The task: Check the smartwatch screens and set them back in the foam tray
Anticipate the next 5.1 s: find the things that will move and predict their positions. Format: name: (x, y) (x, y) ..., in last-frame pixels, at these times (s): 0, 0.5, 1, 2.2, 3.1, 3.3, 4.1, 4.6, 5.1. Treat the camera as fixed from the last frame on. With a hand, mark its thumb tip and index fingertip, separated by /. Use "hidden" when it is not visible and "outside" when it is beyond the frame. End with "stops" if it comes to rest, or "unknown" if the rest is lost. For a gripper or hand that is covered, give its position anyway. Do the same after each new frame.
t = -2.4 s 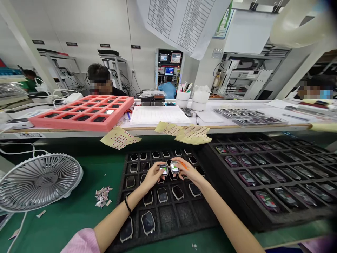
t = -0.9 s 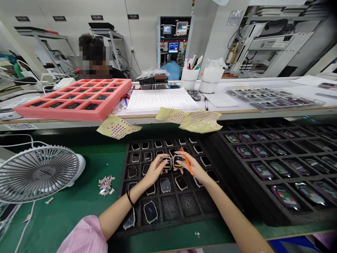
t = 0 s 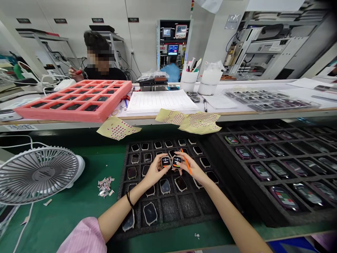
left hand: (171, 166)/(168, 156) (169, 164)/(168, 156) (170, 165)/(168, 157) (169, 164)/(170, 159) (168, 163)/(169, 163) (170, 164)/(169, 161) (166, 160)/(170, 161) (170, 166)/(168, 153) (170, 166)/(168, 154)

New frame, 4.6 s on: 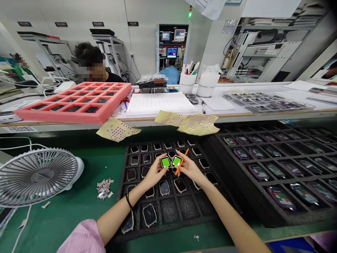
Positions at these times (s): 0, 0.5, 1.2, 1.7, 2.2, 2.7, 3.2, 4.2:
silver smartwatch body: (165, 162) (165, 163) (165, 161) (167, 166) (167, 172) (169, 175) (169, 174) (164, 167)
silver smartwatch body: (176, 162) (182, 164) (180, 162) (176, 166) (173, 170) (174, 173) (174, 172) (169, 166)
orange stick tool: (182, 162) (187, 161) (185, 162) (183, 161) (180, 170) (185, 173) (183, 173) (192, 168)
left hand: (169, 167)/(167, 155) (169, 167)/(167, 156) (168, 166)/(167, 154) (171, 171)/(169, 157) (172, 176)/(174, 163) (177, 181)/(177, 166) (175, 178)/(177, 166) (170, 172)/(170, 159)
right hand: (175, 166)/(175, 149) (179, 159)/(176, 151) (176, 164)/(175, 150) (176, 161)/(172, 152) (170, 171)/(165, 160) (175, 177)/(166, 168) (172, 177)/(166, 166) (189, 159)/(177, 169)

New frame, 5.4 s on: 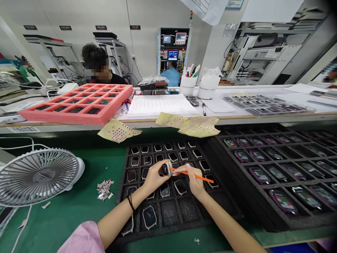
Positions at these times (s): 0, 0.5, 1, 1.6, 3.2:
silver smartwatch body: (170, 168) (170, 168) (171, 168) hidden (202, 248)
orange stick tool: (193, 176) (192, 175) (184, 169) (187, 166) (176, 218)
left hand: (168, 173)/(170, 161) (168, 174)/(170, 161) (170, 173)/(171, 162) (174, 175)/(172, 161) (170, 239)/(189, 233)
right hand: (189, 165)/(175, 172) (187, 166)/(174, 172) (172, 170)/(180, 171) (176, 165)/(187, 169) (173, 219)/(164, 203)

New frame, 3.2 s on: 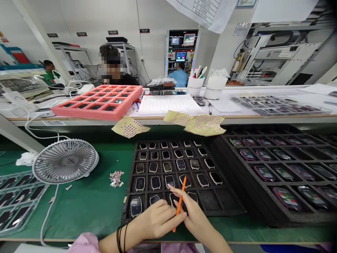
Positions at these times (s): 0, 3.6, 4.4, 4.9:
orange stick tool: (180, 204) (96, 184) stops
stack of smartwatch bodies: hidden (173, 148) (144, 202) (156, 205)
left hand: (175, 218)/(192, 213) (174, 152)/(175, 145) (133, 210)/(148, 186) (118, 189)/(123, 187)
right hand: (177, 205)/(170, 190) (147, 229)/(158, 232) (137, 210)/(140, 186) (154, 199)/(153, 188)

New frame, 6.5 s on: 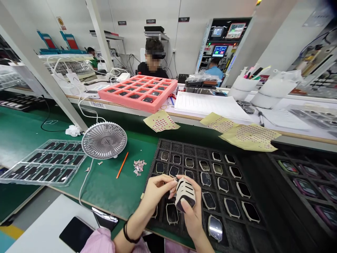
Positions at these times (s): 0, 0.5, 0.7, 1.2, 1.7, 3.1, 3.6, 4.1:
stack of smartwatch bodies: (185, 195) (178, 205) (178, 207) (180, 191) (179, 184) (174, 210) (176, 197) (179, 187)
left hand: (177, 183)/(175, 187) (169, 206)/(166, 194) (170, 208)/(165, 198) (136, 177)/(138, 176) (155, 182)/(158, 181) (171, 223)/(167, 209) (142, 169)/(143, 168) (145, 165)/(149, 158)
right hand: (183, 196)/(185, 179) (183, 210)/(174, 186) (181, 209)/(172, 186) (182, 183)/(180, 168) (183, 175)/(170, 166) (170, 202)/(163, 205) (176, 187)/(166, 177) (179, 177)/(168, 169)

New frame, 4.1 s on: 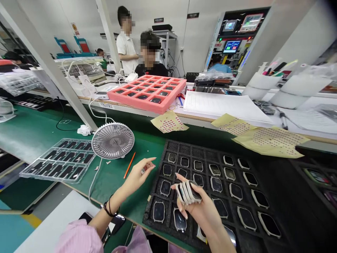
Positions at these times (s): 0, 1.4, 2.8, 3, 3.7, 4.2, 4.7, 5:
stack of smartwatch bodies: (188, 193) (174, 215) (205, 187) (205, 188) (211, 186) (210, 170) (211, 175) (210, 177)
left hand: (152, 167)/(156, 160) (172, 230)/(172, 209) (201, 182)/(202, 181) (201, 181)/(204, 180) (204, 201)/(210, 177) (203, 172)/(216, 166) (217, 187)/(218, 170) (216, 190)/(218, 173)
right hand: (189, 182)/(176, 173) (168, 207)/(158, 201) (203, 184)/(211, 168) (204, 185)/(214, 168) (210, 182)/(216, 167) (204, 168)/(214, 152) (210, 173)/(206, 169) (207, 176)/(206, 173)

